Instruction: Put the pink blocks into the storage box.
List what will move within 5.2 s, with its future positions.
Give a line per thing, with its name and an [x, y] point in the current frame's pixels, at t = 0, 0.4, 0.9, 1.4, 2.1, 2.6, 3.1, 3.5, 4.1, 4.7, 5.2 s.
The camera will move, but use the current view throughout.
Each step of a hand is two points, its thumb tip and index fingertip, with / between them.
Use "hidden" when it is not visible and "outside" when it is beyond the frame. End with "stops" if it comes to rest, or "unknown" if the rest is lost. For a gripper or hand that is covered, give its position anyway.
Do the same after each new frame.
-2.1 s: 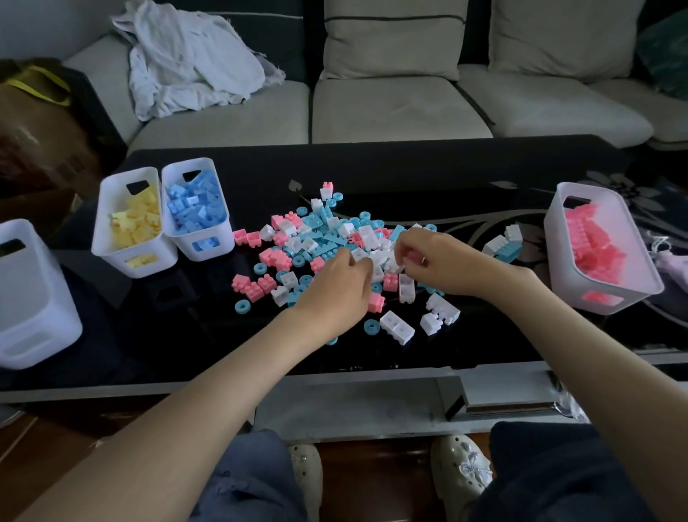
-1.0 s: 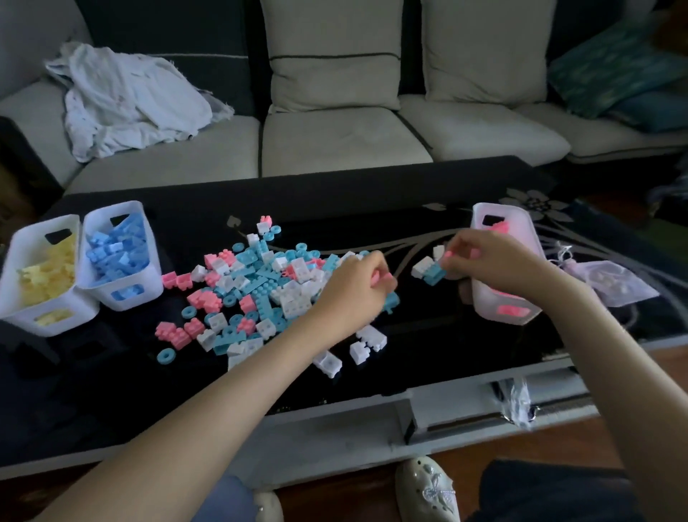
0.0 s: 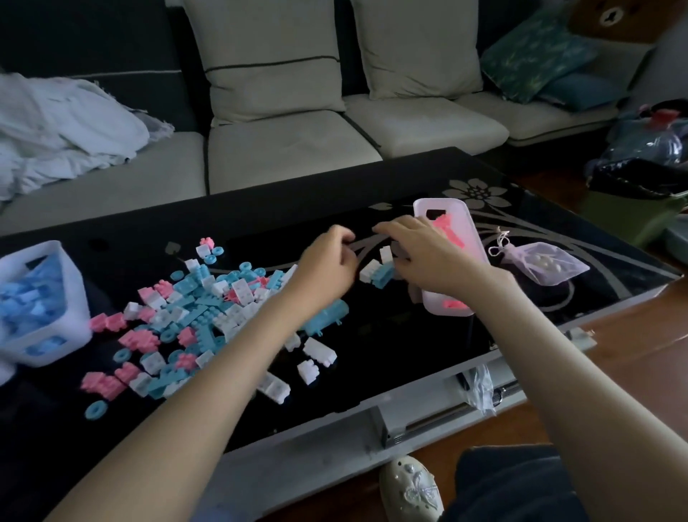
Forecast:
bunch of pink blocks: [107, 382] [107, 382] [107, 382] [107, 382] [91, 378] [81, 364] [102, 367] [116, 367] [241, 297] [435, 251] hidden
bunch of pink blocks: [311, 288] [309, 288] [297, 267] [167, 348] [183, 346] [182, 354] [177, 337] [175, 338] [295, 265] [462, 247] hidden
left hand: [353, 247]/[354, 229] [175, 321]/[164, 282] [124, 379]/[84, 336] [131, 385]/[94, 354] [120, 365]/[90, 372] [90, 348]/[78, 377] [116, 353]/[122, 343] [140, 359]/[135, 349] [257, 291]/[252, 282] [447, 256]/[439, 250] [458, 261]/[445, 222]
right hand: [396, 256]/[372, 220] [316, 279]/[297, 278] [295, 272]/[288, 264] [155, 357]/[139, 365] [183, 363]/[171, 361] [182, 363]/[170, 361] [178, 334]/[186, 327] [172, 341]/[174, 337] [289, 266]/[294, 264] [461, 245]/[461, 198] [468, 251]/[451, 204]

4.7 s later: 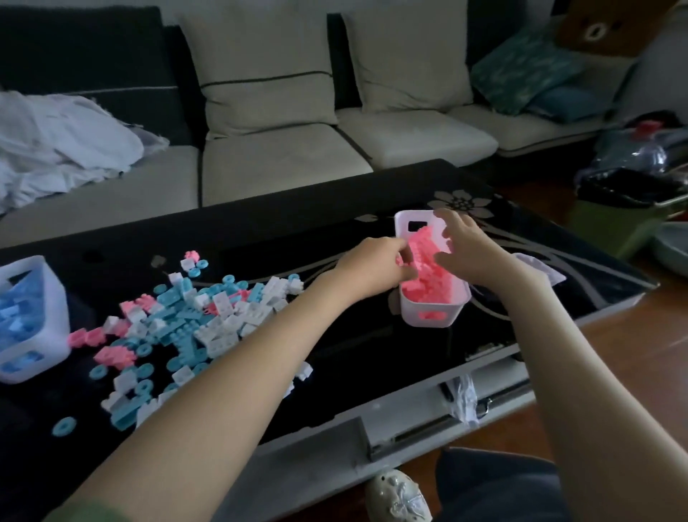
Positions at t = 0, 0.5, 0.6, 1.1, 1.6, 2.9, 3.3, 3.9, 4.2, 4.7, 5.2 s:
bunch of pink blocks: [115, 356] [115, 356] [115, 356] [115, 356] [115, 356] [118, 356] [129, 352] [129, 351] [109, 325] [113, 316] [144, 318]
bunch of pink blocks: hidden hidden hidden hidden hidden [237, 291] [232, 290] [219, 295] [188, 272] [154, 317] [184, 302]
left hand: [418, 268]/[411, 263] [432, 273]/[419, 234] [425, 267]/[418, 234] [408, 250]/[396, 267] [397, 254]/[399, 251] [109, 358]/[107, 338] [121, 349]/[119, 330] [129, 346]/[127, 336] [114, 320]/[116, 322] [105, 296]/[133, 307] [145, 299]/[155, 303]
right hand: [434, 256]/[434, 210] [442, 263]/[424, 217] [445, 259]/[420, 232] [445, 244]/[420, 233] [443, 246]/[424, 243] [229, 303]/[230, 292] [228, 304]/[228, 287] [219, 302]/[205, 295] [179, 273]/[185, 262] [142, 303]/[118, 297] [145, 272]/[155, 289]

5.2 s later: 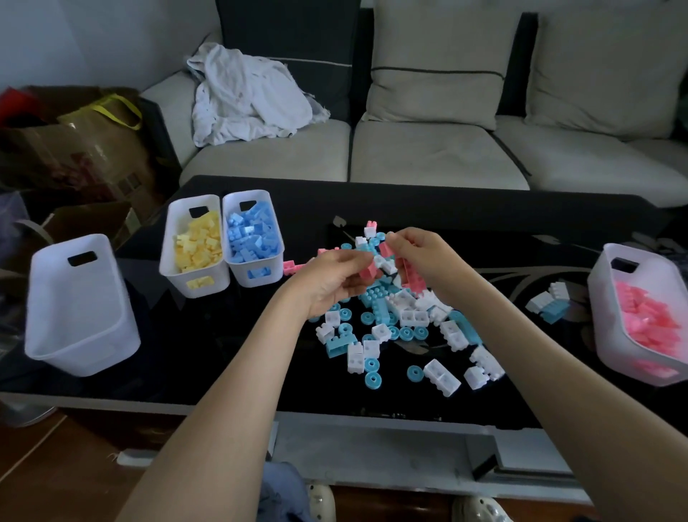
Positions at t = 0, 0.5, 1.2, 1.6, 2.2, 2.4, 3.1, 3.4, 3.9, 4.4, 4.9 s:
bunch of pink blocks: [406, 269] [687, 307] hidden hidden hidden hidden hidden hidden hidden hidden hidden
bunch of pink blocks: hidden [323, 302] [323, 302] [314, 301] [301, 299] [281, 267] [298, 262] [305, 260] [318, 256] [559, 282] [672, 304]
bunch of pink blocks: hidden hidden hidden hidden [320, 263] [318, 261] [289, 266] [294, 273] [374, 256] [629, 273] [676, 313]
left hand: [373, 255]/[377, 261] [619, 273]/[601, 276] [572, 282]/[581, 267] [323, 281]/[335, 257] [309, 300]/[305, 299] [296, 278]/[283, 279] [265, 270]/[254, 269] [264, 263]/[261, 289] [336, 271]/[322, 269] [571, 287]/[551, 279] [660, 302]/[657, 288]
right hand: [386, 233]/[384, 250] [667, 269]/[655, 288] [628, 269]/[638, 239] [390, 299]/[379, 276] [324, 267]/[317, 261] [320, 268]/[318, 263] [287, 281]/[287, 269] [292, 274]/[291, 273] [369, 257]/[370, 258] [628, 271]/[629, 291] [662, 327]/[663, 283]

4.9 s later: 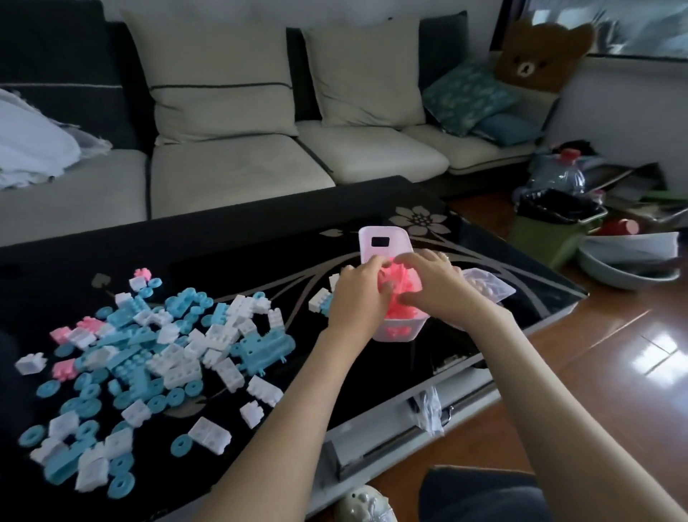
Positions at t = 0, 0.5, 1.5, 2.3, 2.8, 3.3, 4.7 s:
small pink block: hidden hidden hidden [364, 285] [373, 262] [384, 281] hidden
left hand: [386, 274]/[386, 261] [380, 281]/[382, 271] [391, 294]/[396, 282] [367, 279]/[362, 275] [369, 264]/[370, 254] [392, 281]/[384, 275] [263, 299]/[275, 295]
right hand: [398, 292]/[392, 254] [391, 266]/[382, 245] [390, 281]/[391, 275] [387, 356]/[369, 277] [389, 320]/[376, 264] [410, 292]/[407, 275] [274, 297]/[269, 292]

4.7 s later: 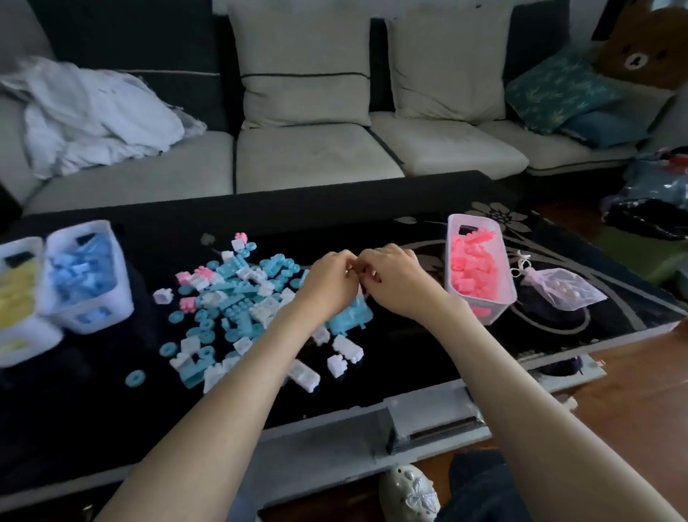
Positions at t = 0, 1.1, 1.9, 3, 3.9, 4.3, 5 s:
bunch of pink blocks: [200, 274] [197, 273] [217, 277] [365, 239] [471, 251] hidden hidden
left hand: [350, 268]/[360, 267] [176, 281]/[181, 258] [178, 277]/[185, 267] [353, 241]/[356, 240] [462, 256]/[468, 227] [417, 246]/[422, 235] [212, 259]/[223, 245]
right hand: [363, 267]/[357, 263] [190, 275]/[195, 278] [207, 281]/[202, 279] [358, 228]/[359, 230] [493, 269]/[473, 233] [471, 244]/[467, 222] [249, 239]/[232, 224]

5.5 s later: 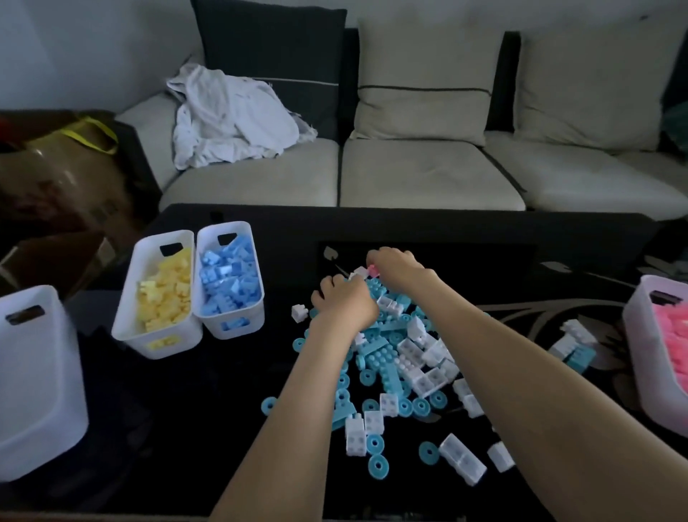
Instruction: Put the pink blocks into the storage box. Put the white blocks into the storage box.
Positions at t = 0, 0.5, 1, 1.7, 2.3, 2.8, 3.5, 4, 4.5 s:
empty white storage box: [34, 381] [34, 381] [34, 381] [34, 381] outside [22, 370] outside outside [388, 269]
empty white storage box: hidden hidden hidden hidden hidden hidden [121, 406] [48, 394] [48, 394]
small pink block: [373, 270] [521, 295] outside hidden hidden hidden hidden hidden hidden
left hand: [365, 298]/[355, 279] [516, 313]/[489, 292] [629, 357]/[638, 338] [455, 335]/[445, 327] [35, 430]/[51, 393] [59, 415]/[64, 396] outside [54, 422]/outside [388, 308]/[386, 268]
right hand: [385, 270]/[370, 261] [521, 294]/[521, 296] outside [468, 326]/[452, 300] [115, 437]/[90, 385] [107, 434]/[85, 376] outside [15, 371]/[34, 366] [420, 305]/[432, 307]

